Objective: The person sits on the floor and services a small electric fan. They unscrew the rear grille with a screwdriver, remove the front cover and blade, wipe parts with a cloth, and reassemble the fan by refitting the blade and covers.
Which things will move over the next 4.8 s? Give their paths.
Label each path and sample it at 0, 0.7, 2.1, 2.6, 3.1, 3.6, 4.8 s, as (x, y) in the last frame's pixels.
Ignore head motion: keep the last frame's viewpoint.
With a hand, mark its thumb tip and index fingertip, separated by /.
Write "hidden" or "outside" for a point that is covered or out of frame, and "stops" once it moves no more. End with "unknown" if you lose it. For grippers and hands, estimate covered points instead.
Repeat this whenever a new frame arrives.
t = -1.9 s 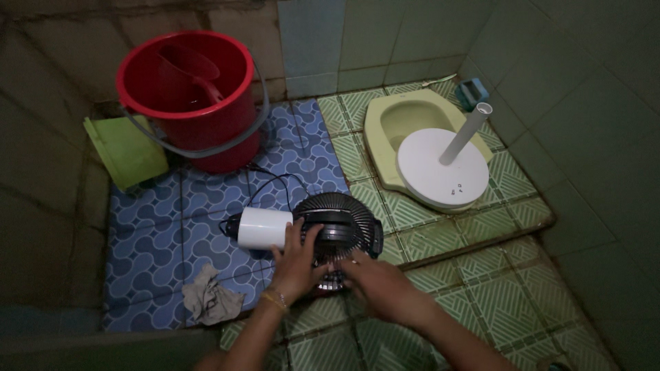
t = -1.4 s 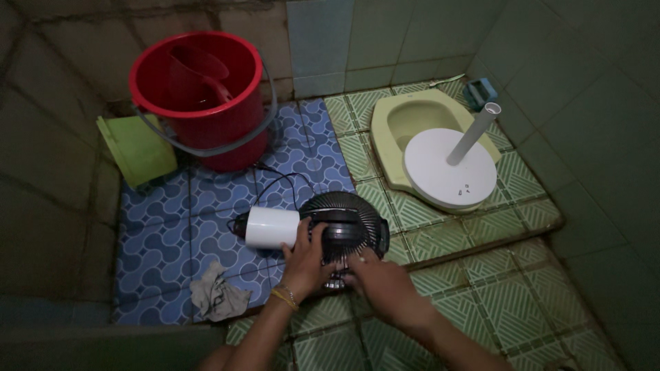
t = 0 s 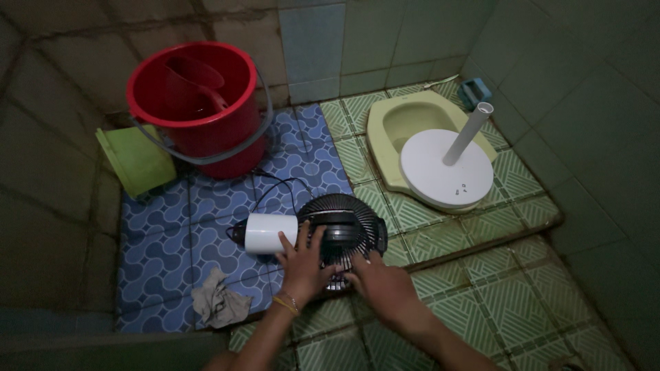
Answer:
left hand: (339, 271)/(322, 227) (340, 270)/(320, 226) (334, 268)/(320, 217) (341, 258)/(338, 200) (349, 258)/(340, 198) stops
right hand: (349, 280)/(358, 268) (361, 294)/(345, 265) (370, 287)/(352, 263) (372, 286)/(344, 258) (356, 282)/(367, 264) (354, 276)/(365, 266) (374, 290)/(355, 270)

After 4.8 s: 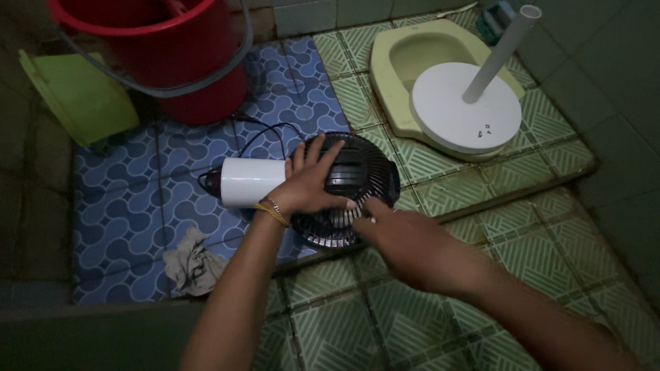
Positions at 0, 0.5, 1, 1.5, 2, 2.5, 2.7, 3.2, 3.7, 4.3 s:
right hand: (384, 246)/(360, 223) (390, 246)/(360, 224) (379, 245)/(359, 229) (363, 245)/(356, 220) (359, 238)/(360, 208) (367, 240)/(367, 220) (360, 235)/(363, 212) (357, 226)/(366, 210) (367, 236)/(361, 206) (362, 226)/(367, 195)

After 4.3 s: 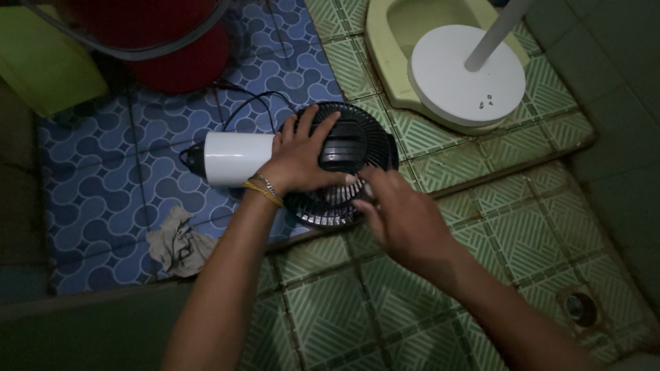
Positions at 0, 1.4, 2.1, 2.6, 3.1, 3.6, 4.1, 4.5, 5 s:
small black and white electric fan: (303, 162) (303, 162) (303, 162) (303, 162) (303, 162) (305, 162) (305, 171) stops
screwdriver with American flag handle: hidden (542, 120) (509, 89) (502, 93) (505, 124) (459, 199) (452, 199) (442, 202) (426, 203)
left hand: (349, 188)/(336, 113) (344, 189)/(331, 115) (342, 194)/(327, 119) (344, 195)/(329, 118) (330, 177)/(314, 104) (263, 190)/(270, 139) (287, 203)/(268, 163) (308, 215)/(268, 179) (319, 208)/(274, 173)
right hand: (358, 204)/(364, 171) (518, 125)/(523, 132) (492, 97)/(502, 96) (496, 100)/(501, 97) (478, 130)/(488, 130) (439, 207)/(446, 207) (432, 209)/(438, 208) (422, 211)/(429, 211) (406, 215)/(409, 211)

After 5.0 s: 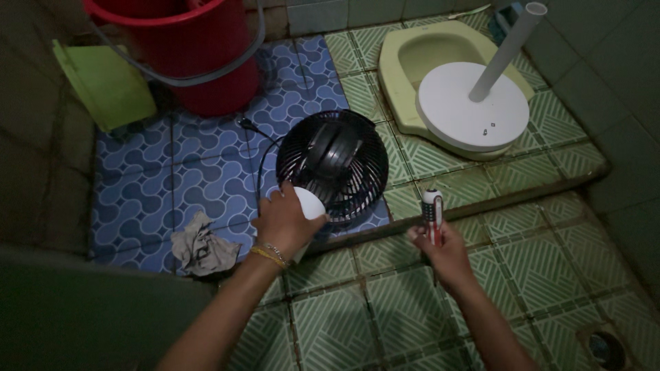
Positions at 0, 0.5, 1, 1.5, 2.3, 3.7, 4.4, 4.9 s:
screwdriver with American flag handle: (433, 225) (422, 226) (416, 233) (443, 217) (455, 229) (451, 230) (409, 251) (399, 253)
left hand: (328, 222)/(289, 187) (374, 255)/(371, 240) (369, 240)/(381, 240) (363, 232)/(370, 234) (352, 224)/(358, 223) (355, 226)/(363, 227) (351, 233)/(355, 232) (346, 229)/(353, 229)
right hand: (413, 235)/(417, 232) (397, 238)/(401, 235) (387, 242)/(394, 239) (431, 219)/(422, 225) (457, 214)/(435, 214) (454, 217)/(432, 215) (393, 259)/(410, 237) (387, 264)/(398, 244)

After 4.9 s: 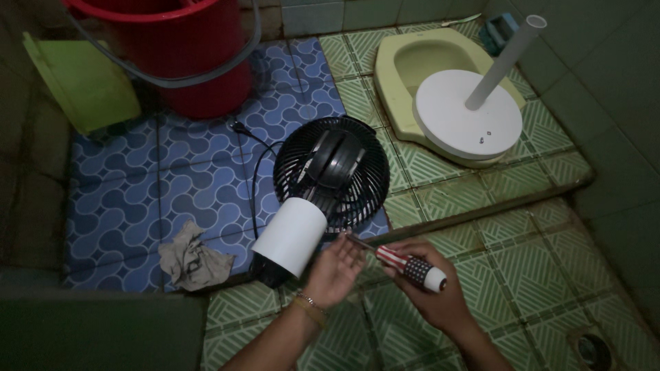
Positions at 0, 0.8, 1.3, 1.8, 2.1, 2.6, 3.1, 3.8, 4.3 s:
screwdriver with American flag handle: (400, 263) (378, 275) (366, 219) (354, 197) (345, 193) (357, 197) (346, 210) hidden hidden
left hand: (341, 236)/(348, 237) (341, 238)/(351, 237) (354, 284)/(355, 283) (331, 226)/(319, 178) (338, 216)/(336, 184) (325, 221)/(319, 164) (324, 220)/(316, 163) (325, 227)/(317, 163) (267, 183)/(265, 165)
right hand: (388, 275)/(399, 254) (384, 288)/(372, 261) (351, 235)/(357, 215) (332, 213)/(357, 197) (339, 213)/(357, 170) (338, 203)/(355, 184) (336, 216)/(338, 193) (339, 215)/(340, 187) (341, 219)/(331, 190)

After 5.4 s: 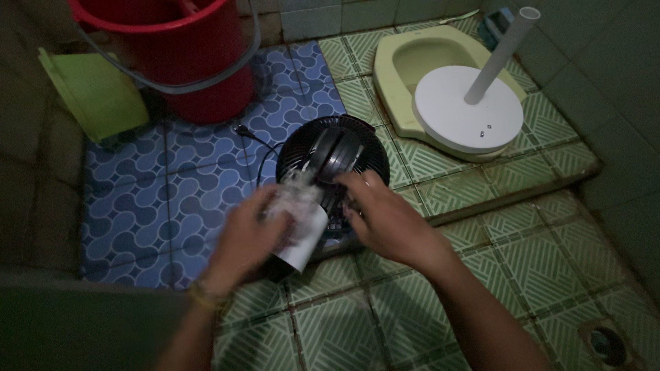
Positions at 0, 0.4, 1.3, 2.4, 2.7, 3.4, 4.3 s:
crumpled grey cloth: (292, 204) (316, 210) (288, 189) (315, 200) (297, 190) (172, 258) (172, 258)
left hand: (288, 216)/(285, 194) (334, 248)/(318, 212) (286, 201)/(269, 193) (324, 221)/(297, 197) (303, 206)/(281, 186) (272, 213)/(264, 202) (315, 241)/(298, 198)

